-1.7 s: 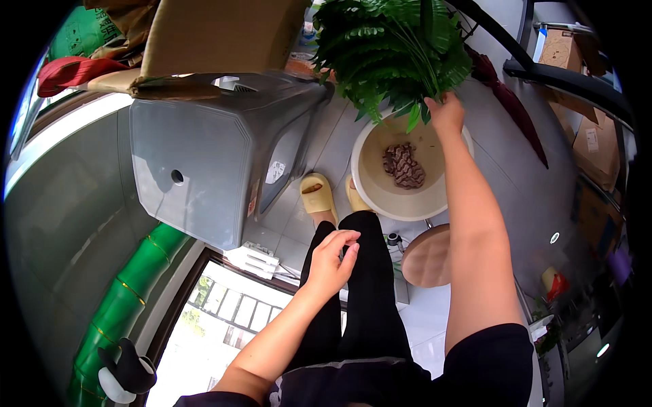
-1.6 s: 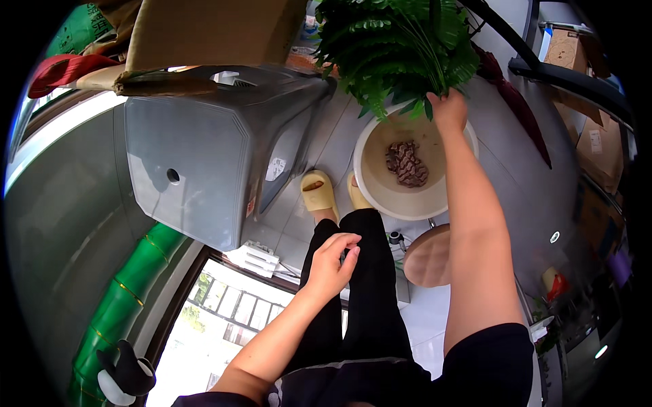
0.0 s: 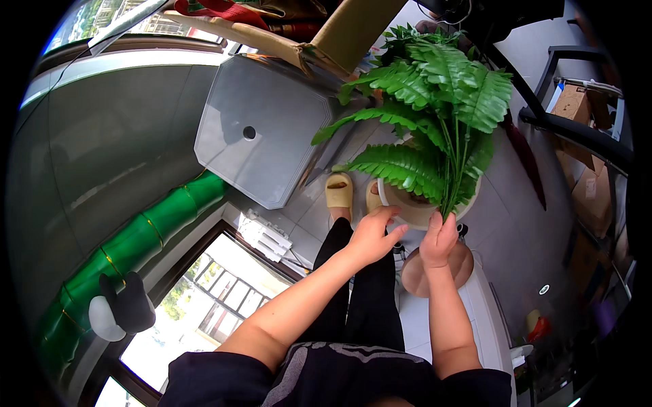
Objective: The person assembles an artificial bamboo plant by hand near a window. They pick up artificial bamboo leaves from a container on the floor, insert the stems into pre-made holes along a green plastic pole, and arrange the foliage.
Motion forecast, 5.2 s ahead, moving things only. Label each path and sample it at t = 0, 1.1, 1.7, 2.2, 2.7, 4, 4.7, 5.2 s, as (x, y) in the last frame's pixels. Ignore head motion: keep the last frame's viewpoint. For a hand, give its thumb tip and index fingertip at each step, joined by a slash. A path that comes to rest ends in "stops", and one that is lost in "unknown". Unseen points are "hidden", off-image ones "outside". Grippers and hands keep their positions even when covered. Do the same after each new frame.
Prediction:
large artificial fern bunch: (436, 122) (271, 153) (254, 170) (219, 137) (221, 129) (226, 108) (214, 127) (214, 127)
small artificial fern bunch: hidden (438, 71) (430, 74) (416, 115) (177, 155) (209, 142) (221, 136) (221, 136)
bunch of artificial bamboo leaves: (413, 46) (413, 46) (413, 46) (413, 46) (413, 46) (413, 46) (413, 46) (433, 85)
left hand: (403, 227)/(397, 211) (351, 185)/(351, 178) (324, 185)/(330, 180) (282, 158)/(289, 162) (286, 190)/(289, 182) (278, 186)/(279, 182) (324, 220)/(325, 220) (396, 201)/(396, 199)
right hand: (435, 213)/(434, 211) (402, 138)/(407, 128) (448, 127)/(453, 127) (429, 169)/(426, 168) (285, 200)/(276, 181) (273, 158)/(272, 144) (455, 126)/(472, 119) (448, 134)/(463, 127)

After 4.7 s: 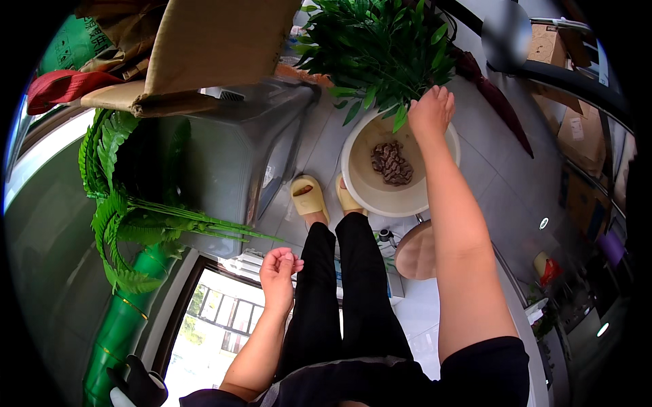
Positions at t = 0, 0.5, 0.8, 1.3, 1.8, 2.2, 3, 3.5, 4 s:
bunch of artificial bamboo leaves: (377, 53) (378, 59) (402, 62) (396, 70) (384, 70) (368, 83) (445, 301) outside hidden
left hand: (288, 254)/(290, 252) (365, 208)/(365, 203) (406, 94)/(414, 106) (391, 88)/(393, 107) (395, 97)/(387, 108) (366, 131)/(369, 126) (405, 265)/(395, 273) (413, 324)/(400, 310) unknown
right hand: (417, 98)/(437, 85) (410, 108)/(426, 96) (393, 106)/(406, 92) (440, 86)/(458, 52) (404, 107)/(413, 103) (362, 163)/(366, 155) (444, 291)/(441, 283) (455, 347)/(453, 321) unknown

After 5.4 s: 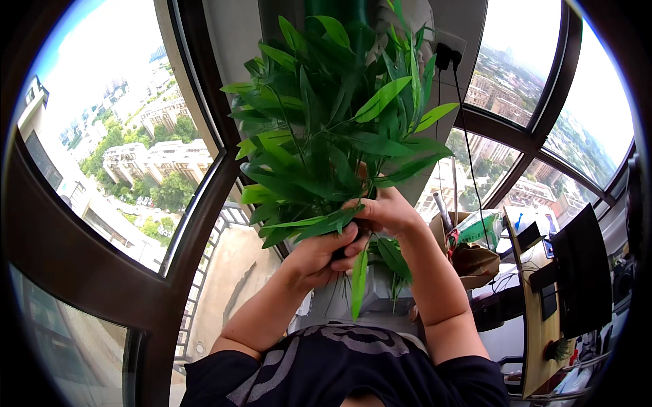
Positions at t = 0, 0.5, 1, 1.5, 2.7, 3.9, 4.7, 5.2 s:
bunch of artificial bamboo leaves: (331, 132) (284, 133) (267, 151) (258, 152) (267, 118) (263, 93) (266, 91) (270, 88)
artificial bamboo sprig: (405, 92) (385, 89) (368, 72) (395, 64) hidden hidden hidden hidden
left hand: (351, 226)/(368, 225) (346, 207)/(357, 202) (340, 213)/(350, 209) (324, 203)/(328, 197) (316, 176)/(320, 183) (308, 146)/(311, 151) (308, 144)/(312, 149) (312, 142)/(315, 147)
right hand: (346, 204)/(339, 167) (356, 196)/(359, 190) (355, 197)/(358, 191) (416, 156)/(411, 167) outside unknown

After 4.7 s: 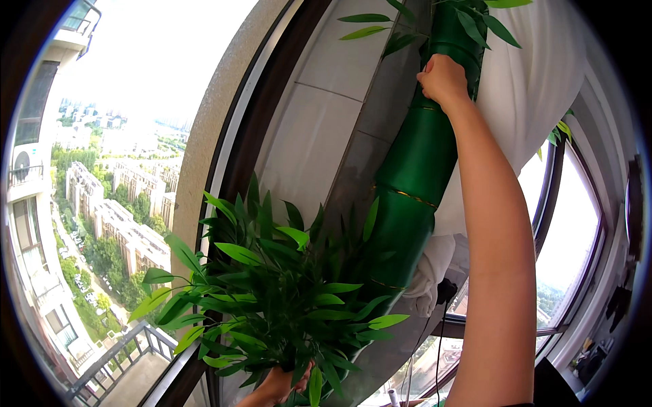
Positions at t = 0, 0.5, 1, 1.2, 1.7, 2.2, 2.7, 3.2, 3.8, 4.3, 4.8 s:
bunch of artificial bamboo leaves: (275, 290) (278, 287) (308, 221) (307, 150) (321, 93) (314, 93) (316, 94) (315, 92) (295, 190) (286, 226) (269, 230)
artificial bamboo sprig: (433, 18) (407, 26) (384, 27) (388, 28) hidden hidden hidden (395, 69) stops
artificial bamboo sprig: hidden hidden hidden hidden hidden hidden hidden hidden (438, 186) (431, 207) (449, 197)
left hand: (310, 363)/(310, 366) (313, 361)/(312, 364) (333, 324)/(334, 325) (344, 252)/(339, 260) (346, 165)/(338, 171) (344, 163)/(337, 169) (337, 170)/(332, 175) (334, 167)/(326, 178) (330, 259)/(340, 276) (334, 291)/(341, 301) (331, 296)/(335, 289)
right hand: (422, 74)/(426, 72) (427, 77)/(425, 70) (422, 74)/(419, 68) (424, 70)/(423, 65) (425, 76)/(427, 75) (417, 95)/(419, 86) (424, 82)/(426, 80) (436, 86)/(444, 79) (339, 271)/(337, 274) (346, 281)/(339, 286) (373, 282)/(370, 278)

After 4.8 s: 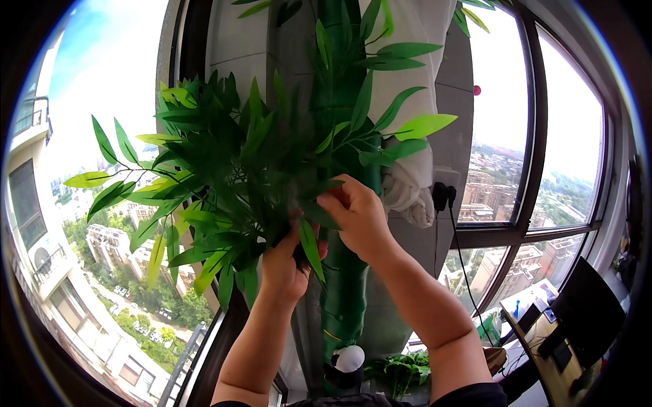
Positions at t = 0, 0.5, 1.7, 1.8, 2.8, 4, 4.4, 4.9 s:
bunch of artificial bamboo leaves: (219, 183) (212, 196) (241, 59) (249, 53) (253, 26) (258, 28) (282, 28) (272, 28)
artificial bamboo sprig: (372, 86) (394, 45) (440, 26) (441, 25) (426, 31) (446, 55) (445, 47) (449, 44)
left hand: (296, 224)/(299, 217) (289, 243)/(288, 242) (328, 107)/(331, 92) (333, 104)/(335, 90) (345, 80)/(344, 77) (351, 87)/(351, 83) (358, 89)/(357, 90) (350, 88)/(346, 87)
right hand: (324, 197)/(322, 193) (370, 121)/(367, 119) (376, 35)/(370, 30) (377, 32)/(371, 27) (372, 47)/(376, 36) (374, 68)/(374, 60) (375, 67)/(374, 60) (378, 71)/(377, 64)

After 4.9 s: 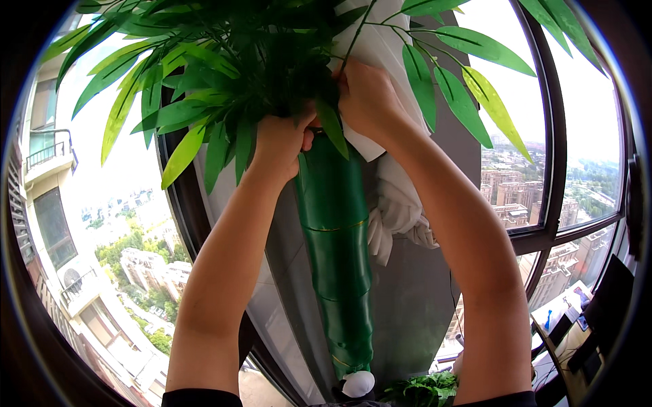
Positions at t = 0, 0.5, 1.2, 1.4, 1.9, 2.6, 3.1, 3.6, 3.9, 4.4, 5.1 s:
bunch of artificial bamboo leaves: (224, 71) (219, 95) (206, 108) (207, 109) (208, 115) (211, 107) (184, 154) (173, 221) (159, 280) (239, 315) (286, 349)
artificial bamboo sprig: (423, 36) (411, 45) (384, 25) (395, 29) (399, 48) (367, 30) outside outside (357, 15) (357, 15) hidden
artificial bamboo sprig: hidden hidden hidden hidden hidden hidden hidden hidden (279, 222) (382, 285) (415, 324)
left hand: (316, 112)/(312, 111) (320, 142)/(314, 135) (286, 135)/(293, 134) (287, 132)/(293, 133) (288, 134)/(293, 139) (291, 134)/(291, 135) (280, 205)/(289, 205) (289, 282)/(293, 282) (290, 322)/(298, 311) (322, 357)/(344, 364) (325, 379)/(340, 378)
right hand: (343, 86)/(343, 79) (339, 85)/(335, 77) (319, 92)/(322, 84) (314, 96)/(319, 90) (327, 104)/(332, 100) (327, 116)/(336, 110) (335, 95)/(344, 94) (328, 126)/(332, 120) (342, 144)/(348, 124) (353, 359)/(335, 351) (358, 354)/(356, 354)

